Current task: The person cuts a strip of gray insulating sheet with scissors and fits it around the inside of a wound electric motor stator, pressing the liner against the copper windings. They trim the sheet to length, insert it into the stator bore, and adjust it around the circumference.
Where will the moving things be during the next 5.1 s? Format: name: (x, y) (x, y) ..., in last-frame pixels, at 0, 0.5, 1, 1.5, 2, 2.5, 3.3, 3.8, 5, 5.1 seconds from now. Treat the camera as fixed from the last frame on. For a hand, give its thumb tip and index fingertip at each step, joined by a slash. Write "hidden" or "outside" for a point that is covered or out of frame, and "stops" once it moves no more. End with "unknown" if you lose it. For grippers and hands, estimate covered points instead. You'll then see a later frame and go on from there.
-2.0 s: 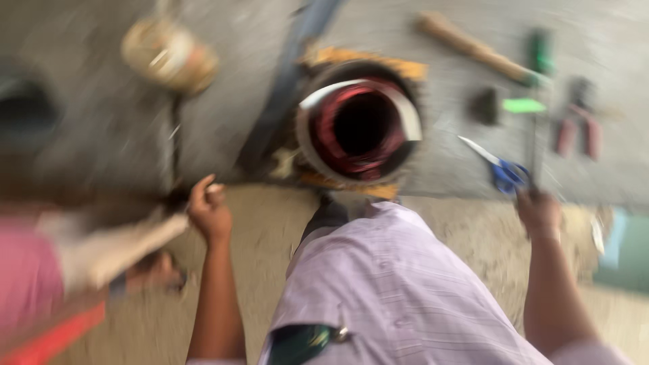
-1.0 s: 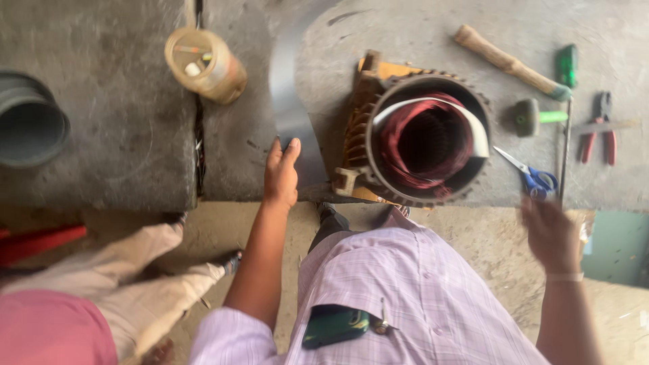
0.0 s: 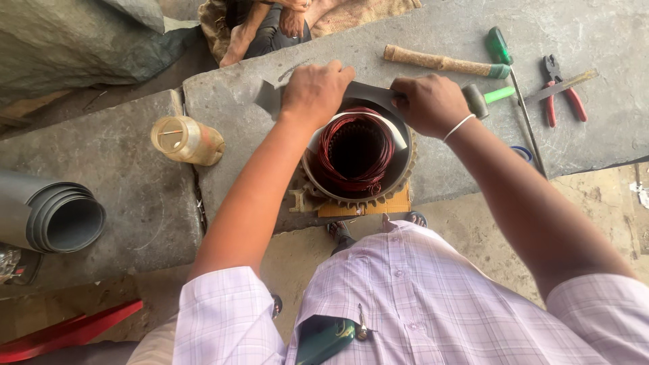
gray insulating sheet strip: (360, 93) (315, 93) (291, 89) (289, 103) (285, 107) (290, 94) (304, 163) (306, 162) (284, 123) (285, 122)
left hand: (340, 77)/(341, 82) (345, 87)/(355, 88) (349, 98)/(355, 100) (349, 104)/(348, 106) (327, 119)/(335, 114) (307, 135)/(313, 133) (308, 123)/(313, 126) (336, 119)/(342, 116) (381, 113)/(381, 116) (382, 112)/(382, 114)
right hand: (394, 99)/(398, 100) (398, 114)/(397, 114) (398, 134)/(394, 127) (384, 119)/(383, 118) (378, 114)/(376, 116) (375, 118)/(373, 116) (374, 116)/(370, 116) (390, 124)/(393, 123) (420, 145)/(422, 155) (418, 147)/(416, 155)

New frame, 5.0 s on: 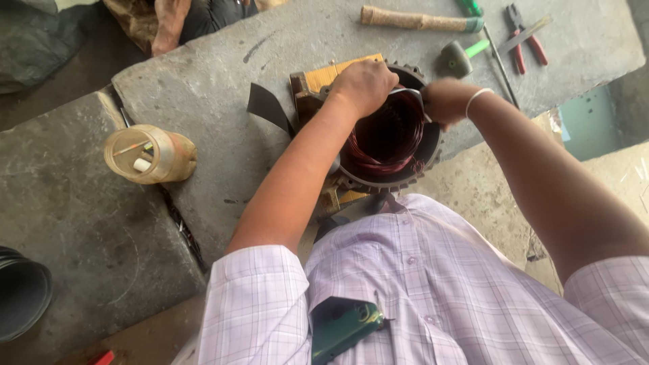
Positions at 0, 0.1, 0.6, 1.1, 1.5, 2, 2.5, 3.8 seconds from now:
gray insulating sheet strip: (272, 109) (272, 108) (318, 151) (280, 111) (283, 127) (323, 188) (331, 188) (337, 180)
white paper strip: (414, 94) (414, 94) (431, 92) (460, 89) (501, 84) stops
left hand: (384, 82)/(382, 85) (385, 80)/(382, 82) (346, 87)/(358, 83) (311, 104)/(315, 106) (304, 152)/(283, 125) (299, 119)/(303, 113) (306, 117)/(307, 121) (344, 95)/(349, 89)
right hand: (426, 109)/(428, 119) (425, 111)/(422, 120) (393, 87)/(393, 85) (340, 97)/(336, 103) (347, 94)/(333, 97) (321, 103)/(313, 113) (331, 101)/(320, 105) (411, 102)/(403, 97)

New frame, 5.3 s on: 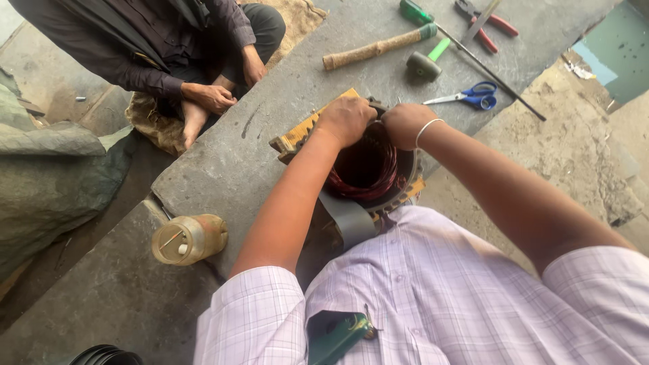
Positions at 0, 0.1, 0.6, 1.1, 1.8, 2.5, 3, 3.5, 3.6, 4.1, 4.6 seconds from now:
white paper strip: (373, 121) (373, 121) (373, 121) (373, 121) (373, 121) (373, 121) (373, 121) (344, 127) (354, 120) (378, 118) hidden
left hand: (364, 115)/(367, 119) (363, 117)/(366, 120) (337, 125)/(337, 128) (301, 162)/(305, 162) (300, 167)/(294, 146) (301, 162)/(304, 156) (306, 145)/(306, 149) (319, 132)/(324, 127) (324, 127)/(329, 124) (354, 115)/(358, 117) (364, 116)/(362, 119)
right hand: (396, 132)/(394, 133) (396, 130)/(395, 129) (356, 120)/(350, 121) (325, 136)/(314, 143) (321, 156)/(319, 157) (320, 146)/(310, 141) (321, 135)/(315, 135) (375, 110)/(372, 108) (384, 115)/(381, 114) (392, 123)/(389, 122) (388, 129)/(389, 131)

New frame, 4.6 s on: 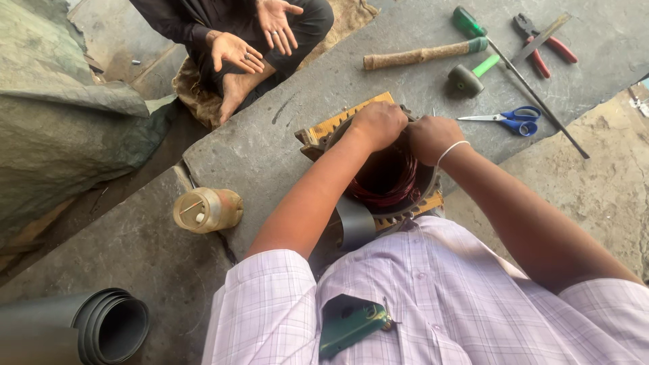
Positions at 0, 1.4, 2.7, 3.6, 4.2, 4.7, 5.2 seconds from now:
white paper strip: hidden (413, 132) hidden (455, 117) (433, 104) stops
blue-handled scissors: (509, 120) (509, 120) (509, 120) (509, 120) (504, 115) (507, 130) (441, 136)
left hand: (395, 123)/(393, 125) (393, 126)/(398, 125) (395, 123)/(399, 119) (361, 146)/(368, 132) (355, 142)/(352, 135) (359, 137)/(349, 135) (361, 134)/(348, 131)
right hand: (416, 140)/(417, 143) (411, 137)/(411, 128) (409, 143)/(405, 135) (488, 140)/(489, 139) (520, 122)/(511, 112) (500, 155)/(506, 151) (459, 157)/(455, 134)

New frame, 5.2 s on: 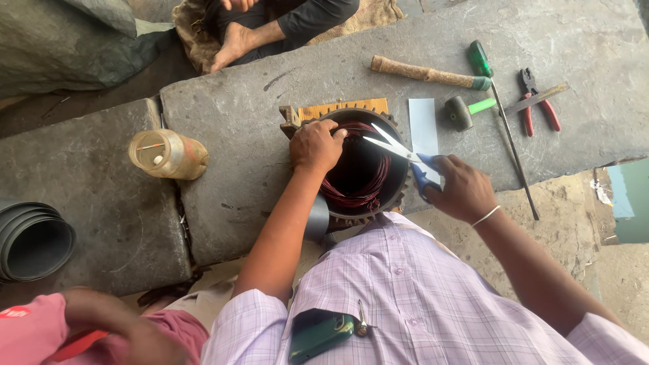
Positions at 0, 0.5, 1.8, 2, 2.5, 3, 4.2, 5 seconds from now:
gray insulating sheet strip: (317, 216) (324, 221) (320, 217) (323, 215) (329, 214) (321, 215) (454, 145) (260, 172)
blue-handled scissors: (414, 159) (406, 144) (349, 114) (330, 116) (315, 122) (316, 124) (502, 184) (461, 189)
left hand: (344, 132)/(333, 125) (329, 159)/(327, 133) (314, 172)/(296, 148) (314, 172)/(294, 148) (315, 171)/(304, 152) (315, 196)/(300, 164) (461, 147)/(472, 116) (245, 173)/(233, 160)
right hand: (425, 184)/(429, 161) (421, 165)/(432, 149) (378, 119)/(381, 102) (362, 128)/(364, 97) (346, 129)/(338, 97) (348, 129)/(345, 106) (469, 218)/(457, 205) (448, 215)/(459, 206)

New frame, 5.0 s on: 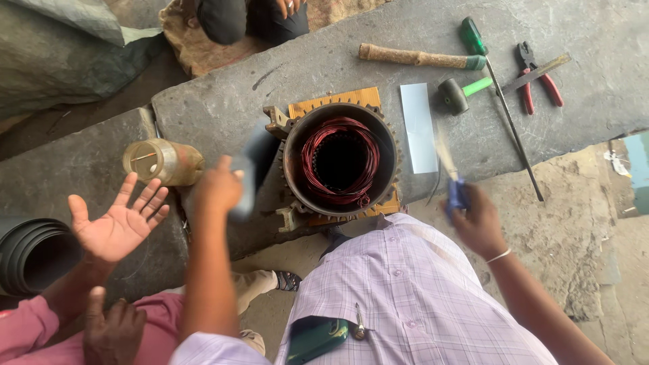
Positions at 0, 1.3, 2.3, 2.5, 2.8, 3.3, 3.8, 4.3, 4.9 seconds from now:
blue-handled scissors: (452, 177) (418, 178) (414, 150) (402, 139) (403, 132) (425, 131) (399, 131) (391, 123) (382, 111)
left hand: (238, 175)/(226, 162) (376, 184)/(373, 157) (377, 184)/(374, 158) (377, 184)/(374, 157) (377, 185)/(375, 154) (382, 179)/(377, 147) (381, 179)/(377, 147) (380, 178)/(377, 146) (376, 173)/(372, 144)
right hand: (443, 203)/(456, 193) (429, 208)/(437, 195) (427, 169)/(433, 156) (414, 155)/(419, 140) (416, 149)/(419, 130) (443, 147)/(444, 130) (414, 146)/(419, 129) (409, 133)/(414, 120) (400, 123)/(409, 111)

